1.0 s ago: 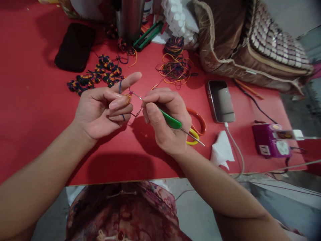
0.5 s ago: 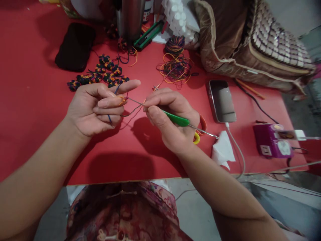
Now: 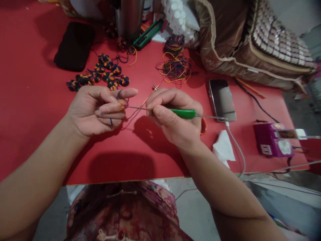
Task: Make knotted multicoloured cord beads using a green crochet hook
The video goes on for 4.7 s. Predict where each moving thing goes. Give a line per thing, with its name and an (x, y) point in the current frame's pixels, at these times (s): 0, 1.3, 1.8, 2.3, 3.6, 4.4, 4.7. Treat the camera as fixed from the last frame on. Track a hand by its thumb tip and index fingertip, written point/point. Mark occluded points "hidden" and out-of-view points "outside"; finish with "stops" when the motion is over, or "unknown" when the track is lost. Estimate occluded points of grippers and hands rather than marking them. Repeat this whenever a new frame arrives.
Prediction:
green crochet hook: hidden (166, 103) (169, 107) (164, 108) (144, 115) (138, 120) (146, 118)
multicoloured cord with knotted end: (123, 106) (135, 101) (138, 105) (137, 104) (129, 99) (124, 94) (126, 95)
left hand: (118, 97)/(135, 87) (141, 92)/(144, 90) (146, 97)/(151, 97) (142, 95)/(143, 98) (128, 93)/(133, 92) (123, 95)/(122, 91) (128, 95)/(130, 90)

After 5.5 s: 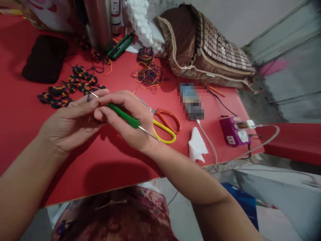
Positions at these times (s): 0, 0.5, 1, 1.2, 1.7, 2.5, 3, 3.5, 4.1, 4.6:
green crochet hook: (123, 115) (132, 115) (133, 117) (133, 118) (139, 112) (142, 115) (131, 116) (118, 110) (123, 117) (141, 104)
multicoloured cord with knotted end: (99, 104) (106, 105) (105, 105) (103, 106) (103, 110) (103, 104) (106, 105) (93, 94) (94, 99) (101, 108)
left hand: (103, 103)/(103, 94) (109, 93)/(113, 93) (110, 101)/(113, 91) (103, 100)/(109, 84) (104, 108)/(113, 87) (105, 98)/(108, 85) (105, 95)/(102, 95) (87, 85)/(77, 86) (97, 92)/(99, 92) (102, 104)/(109, 95)
right hand: (104, 115)/(93, 100) (107, 111)/(105, 103) (108, 110)/(107, 105) (108, 114)/(104, 108) (112, 103)/(116, 105) (113, 103)/(112, 105) (105, 111)/(107, 99) (103, 118)/(109, 126) (104, 116)/(108, 110) (124, 93)/(132, 102)

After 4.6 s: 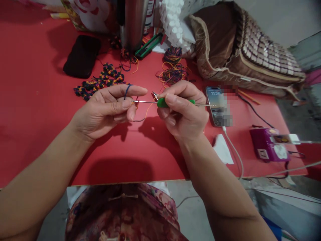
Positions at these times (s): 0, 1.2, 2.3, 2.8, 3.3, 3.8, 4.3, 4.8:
green crochet hook: (176, 102) (153, 110) (160, 117) (168, 117) (170, 116) (167, 114) (164, 112) (164, 112)
left hand: (138, 99)/(144, 91) (130, 93)/(128, 89) (140, 96)/(139, 95) (134, 98)/(145, 84) (127, 89)/(142, 86) (129, 91)/(139, 92) (129, 95)/(137, 94) (129, 97)/(137, 98)
right hand: (163, 90)/(164, 100) (129, 115)/(135, 90) (139, 110)/(136, 96) (141, 108)/(140, 106) (141, 107)/(139, 105) (142, 107)/(138, 106) (139, 107)/(137, 108) (138, 107)/(137, 110)

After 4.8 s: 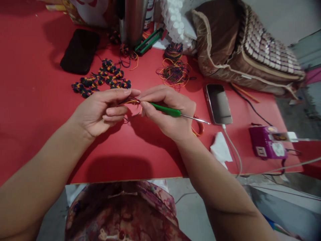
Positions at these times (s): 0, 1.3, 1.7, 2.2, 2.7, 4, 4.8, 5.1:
green crochet hook: (165, 110) (173, 114) (175, 111) (168, 122) (215, 94) (181, 110) (171, 110) (165, 111)
multicoloured cord with knotted end: (133, 101) (136, 119) (139, 115) (133, 137) (184, 102) (145, 119) (142, 99) (138, 100)
left hand: (129, 94)/(137, 95) (141, 93)/(135, 110) (135, 85)/(125, 104) (134, 84)/(146, 79) (139, 76)/(109, 117) (134, 72)/(119, 112) (146, 89)/(145, 85) (143, 92)/(143, 86)
right hand: (138, 105)/(138, 107) (139, 121)/(142, 116) (143, 116)/(146, 111) (136, 142)/(139, 138) (185, 100)/(182, 96) (149, 117)/(152, 117) (147, 101)/(142, 99) (143, 101)/(138, 105)

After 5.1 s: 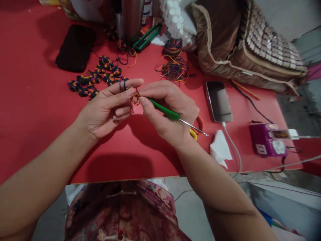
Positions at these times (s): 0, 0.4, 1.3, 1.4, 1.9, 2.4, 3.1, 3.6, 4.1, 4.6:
green crochet hook: (164, 109) (163, 108) (162, 108) (162, 108) (160, 109) (163, 110) (167, 112) (165, 113) (154, 117) (160, 111)
left hand: (141, 89)/(140, 83) (141, 90)/(142, 84) (135, 90)/(138, 84) (138, 88)/(138, 81) (139, 91)/(139, 79) (124, 79)/(137, 82) (137, 99)/(139, 83) (139, 93)/(142, 74) (140, 89)/(138, 67) (138, 90)/(139, 67)
right hand: (141, 99)/(135, 103) (140, 97)/(137, 101) (142, 98)/(138, 98) (143, 97)/(138, 98) (143, 97)/(135, 99) (139, 99)/(137, 96) (143, 99)/(133, 101) (135, 101)/(139, 91) (141, 100)/(131, 101) (134, 104)/(135, 100)

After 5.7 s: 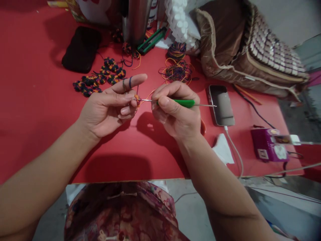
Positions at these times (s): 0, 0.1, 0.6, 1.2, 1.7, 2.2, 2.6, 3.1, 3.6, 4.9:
green crochet hook: (177, 102) (177, 102) (178, 101) (187, 108) (184, 114) (166, 123) (160, 123) (179, 117) (187, 108) (182, 106)
multicoloured cord with knotted end: (137, 100) (138, 100) (141, 98) (140, 97) (142, 95) (147, 96) (146, 95) (147, 98) (141, 99) (140, 103)
left hand: (135, 95)/(143, 78) (136, 96)/(143, 78) (141, 97)/(145, 70) (145, 89)/(145, 64) (145, 92)/(146, 64) (157, 101)/(147, 24) (156, 96)/(132, 33) (153, 97)/(152, 62) (145, 96)/(146, 72) (145, 93)/(146, 74)
right hand: (153, 98)/(157, 101) (155, 98)/(157, 100) (154, 102)/(160, 97) (146, 109)/(161, 103) (153, 105)/(156, 104) (146, 104)/(143, 113) (140, 107)/(138, 113) (152, 106)/(154, 103) (161, 99)/(163, 102) (161, 102)/(161, 104)

